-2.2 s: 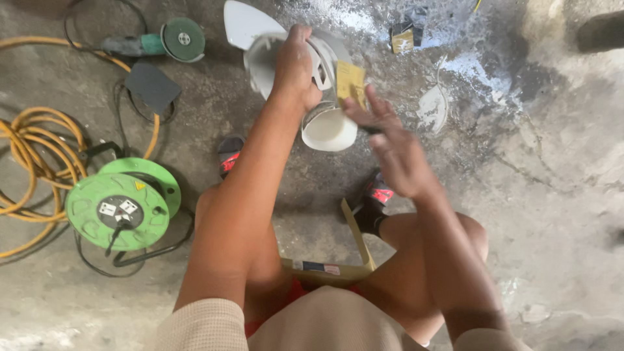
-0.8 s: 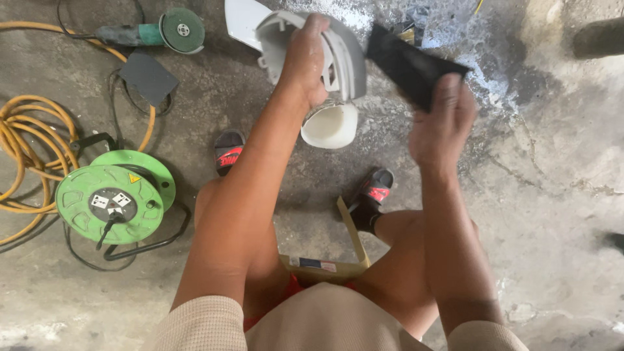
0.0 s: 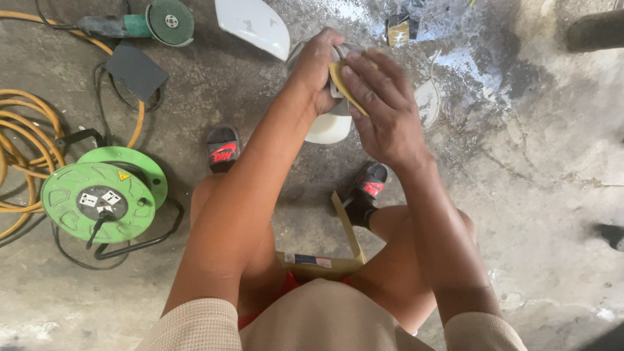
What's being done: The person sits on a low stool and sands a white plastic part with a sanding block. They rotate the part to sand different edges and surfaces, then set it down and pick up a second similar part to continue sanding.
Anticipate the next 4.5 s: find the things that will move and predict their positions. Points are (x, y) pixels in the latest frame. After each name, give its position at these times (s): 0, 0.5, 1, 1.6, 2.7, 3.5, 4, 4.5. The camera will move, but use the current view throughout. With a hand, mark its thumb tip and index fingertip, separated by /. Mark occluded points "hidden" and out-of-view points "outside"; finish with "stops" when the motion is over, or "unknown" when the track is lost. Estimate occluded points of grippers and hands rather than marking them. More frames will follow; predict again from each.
grey-white plastic mirror housing: (333, 73) (298, 82) (297, 78) (322, 61) (298, 61) (306, 78) (302, 61) (327, 46)
black and yellow sandpaper: (351, 83) (356, 75) (356, 74) (395, 88) (368, 81) (367, 68) (366, 89) (375, 133)
left hand: (342, 34)/(355, 45) (319, 35)/(336, 41) (323, 36)/(337, 46) (322, 21)/(339, 33) (320, 23)/(335, 34) (337, 31)/(346, 43) (326, 28)/(346, 39) (321, 9)/(336, 21)
right hand: (353, 104)/(346, 74) (355, 90)/(342, 63) (352, 99)/(340, 71) (401, 102)/(381, 76) (348, 107)/(340, 77) (358, 95)/(342, 72) (348, 105)/(335, 79) (410, 137)/(391, 122)

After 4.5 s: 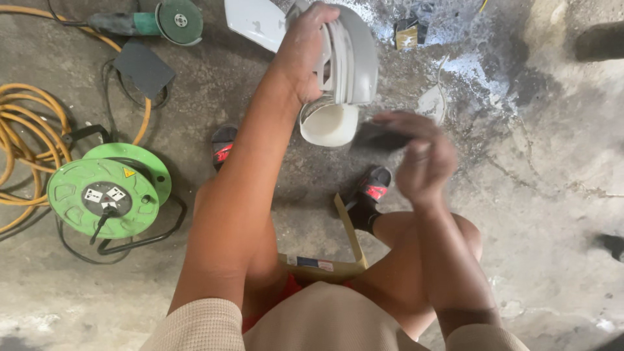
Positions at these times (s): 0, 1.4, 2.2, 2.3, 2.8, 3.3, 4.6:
grey-white plastic mirror housing: (336, 51) (373, 34) (377, 40) (382, 44) (363, 39) (353, 35) (346, 28)
black and yellow sandpaper: (382, 140) (427, 98) (417, 64) (423, 63) (409, 61) (389, 63) (399, 65)
left hand: (332, 14)/(347, 27) (402, 78)/(403, 36) (365, 69)/(371, 66) (360, 69)/(368, 81) (349, 56)/(370, 73) (356, 58)/(370, 75) (351, 52)/(364, 77)
right hand: (417, 146)/(398, 129) (475, 66)/(460, 60) (401, 90)/(411, 50) (407, 94)/(414, 56) (400, 84)/(412, 35) (389, 86)/(396, 45) (391, 81)/(396, 40)

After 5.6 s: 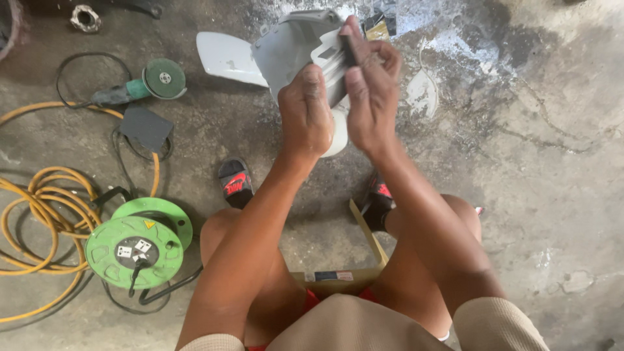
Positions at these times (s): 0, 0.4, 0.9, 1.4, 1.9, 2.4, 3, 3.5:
grey-white plastic mirror housing: (302, 55) (303, 50) (310, 59) (306, 44) (313, 54) (304, 91) (323, 99) (306, 77)
black and yellow sandpaper: (351, 55) (337, 57) (350, 58) (344, 59) (359, 83) hidden hidden (371, 110)
left hand: (309, 67)/(327, 90) (295, 74)/(321, 89) (288, 65)/(318, 79) (296, 79)/(325, 69) (252, 62)/(287, 51) (238, 113)/(259, 110) (270, 123)/(286, 133) (269, 83)/(305, 77)
right hand: (347, 84)/(341, 43) (340, 86)/(336, 45) (345, 81)/(336, 44) (342, 81)/(337, 42) (372, 72)/(355, 75) (302, 115)/(305, 118) (302, 125)/(305, 126) (371, 97)/(361, 109)

